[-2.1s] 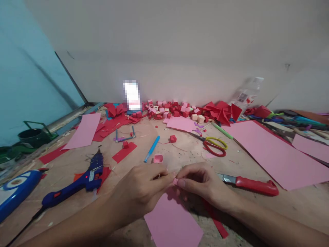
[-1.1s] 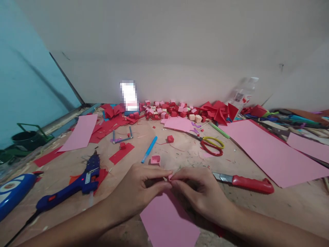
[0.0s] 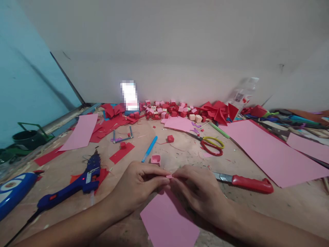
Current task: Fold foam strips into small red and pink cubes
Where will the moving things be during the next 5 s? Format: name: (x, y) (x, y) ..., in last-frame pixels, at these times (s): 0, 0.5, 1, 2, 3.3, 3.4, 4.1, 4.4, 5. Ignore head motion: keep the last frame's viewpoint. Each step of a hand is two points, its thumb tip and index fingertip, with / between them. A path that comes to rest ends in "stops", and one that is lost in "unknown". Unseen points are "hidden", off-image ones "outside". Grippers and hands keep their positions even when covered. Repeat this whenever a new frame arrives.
small pink folded strip: (169, 177) (168, 179) (168, 178) (170, 184) (169, 186) (169, 184) stops
left hand: (169, 180)/(175, 182) (169, 182)/(173, 183) (171, 183)/(170, 184) (170, 186)/(171, 193) (171, 189)/(169, 195) (170, 186)/(170, 192) (168, 181)/(173, 184) (166, 184)/(169, 189) (169, 186)/(172, 187)
right hand: (173, 181)/(171, 184) (174, 182)/(170, 187) (174, 183)/(171, 187) (175, 186)/(168, 191) (171, 190)/(165, 193) (173, 190)/(166, 189) (173, 185)/(166, 183) (175, 184)/(167, 186) (175, 186)/(166, 187)

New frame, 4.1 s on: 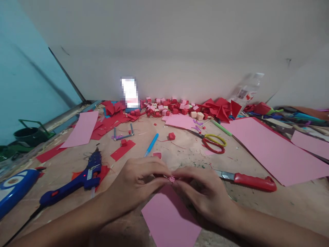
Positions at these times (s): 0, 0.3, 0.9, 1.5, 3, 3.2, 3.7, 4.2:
small pink folded strip: (172, 179) (171, 180) (172, 180) (171, 177) (172, 163) (171, 163) (174, 166) (175, 163)
left hand: (169, 179)/(175, 181) (167, 181)/(170, 187) (171, 184)/(173, 184) (171, 178)/(175, 180) (168, 165)/(170, 167) (168, 164)/(170, 166) (172, 170)/(175, 169) (130, 132)/(137, 131)
right hand: (175, 183)/(168, 180) (177, 182)/(169, 183) (176, 184)/(168, 184) (174, 181)/(167, 185) (174, 166)/(174, 163) (173, 167)/(172, 164) (172, 166)/(172, 164) (176, 161)/(175, 158)

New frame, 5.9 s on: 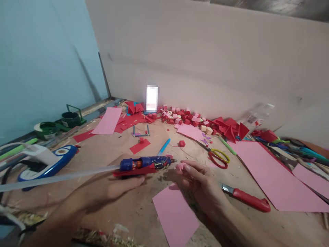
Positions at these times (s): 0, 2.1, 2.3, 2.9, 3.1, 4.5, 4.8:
small pink folded strip: (180, 167) (184, 166) (187, 161) (192, 155) (192, 153) hidden (178, 180)
blue hot glue gun: (144, 163) (139, 161) (127, 160) (100, 158) stops
small open red box with pink lining: (167, 159) (167, 159) (167, 159) (167, 159) (167, 159) (176, 185) (177, 185)
left hand: (150, 175)/(154, 175) (144, 169)/(145, 169) unknown
right hand: (183, 166)/(179, 165) (186, 166)/(182, 168) (189, 162)/(186, 162) (194, 154)/(193, 153) (196, 151)/(195, 152) unknown

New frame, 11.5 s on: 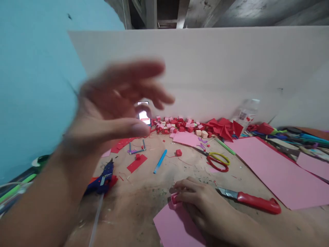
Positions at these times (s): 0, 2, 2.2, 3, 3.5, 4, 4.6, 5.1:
small pink folded strip: hidden (176, 195) (175, 192) (179, 182) (183, 186) hidden hidden hidden
small open red box with pink lining: (175, 200) (177, 197) (176, 194) (180, 190) (183, 189) (186, 188) (184, 187) (182, 187)
small red cube: (178, 152) (178, 152) (178, 152) (178, 152) (179, 150) (181, 173) (182, 180) (185, 175)
left hand: (151, 108)/(157, 68) (175, 195)/(177, 201) (175, 191)/(175, 194) (177, 172)/(177, 173) (181, 154)/(184, 150) (181, 168)/(183, 169) (186, 172)/(182, 182) (181, 178)/(186, 175)

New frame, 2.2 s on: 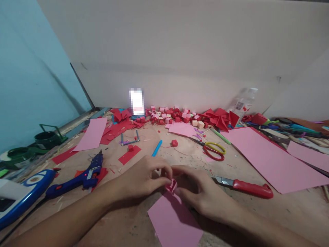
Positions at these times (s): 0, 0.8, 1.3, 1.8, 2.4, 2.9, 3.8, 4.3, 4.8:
small pink folded strip: (171, 185) (176, 174) (180, 178) hidden hidden hidden hidden (178, 178) (179, 174)
small open red box with pink lining: (172, 187) (176, 182) (180, 181) (184, 179) (181, 179) (179, 178) (179, 180) stops
small red cube: (174, 143) (174, 143) (175, 141) (178, 164) (179, 172) (183, 166) (181, 168) (181, 165) (183, 166)
left hand: (171, 183)/(172, 186) (174, 163)/(174, 165) (177, 145)/(181, 141) (178, 158)/(180, 160) (183, 163)/(179, 173) (178, 169)/(184, 166) (177, 171)/(183, 176) (177, 169)/(181, 167) (178, 176)/(184, 173)
right hand: (179, 192)/(163, 181) (176, 177)/(172, 186) (186, 178)/(174, 174) (192, 174)/(180, 172) (181, 180)/(180, 185) (182, 175)/(176, 171) (182, 174)/(178, 175) (183, 169)/(182, 167) (184, 168)/(181, 167)

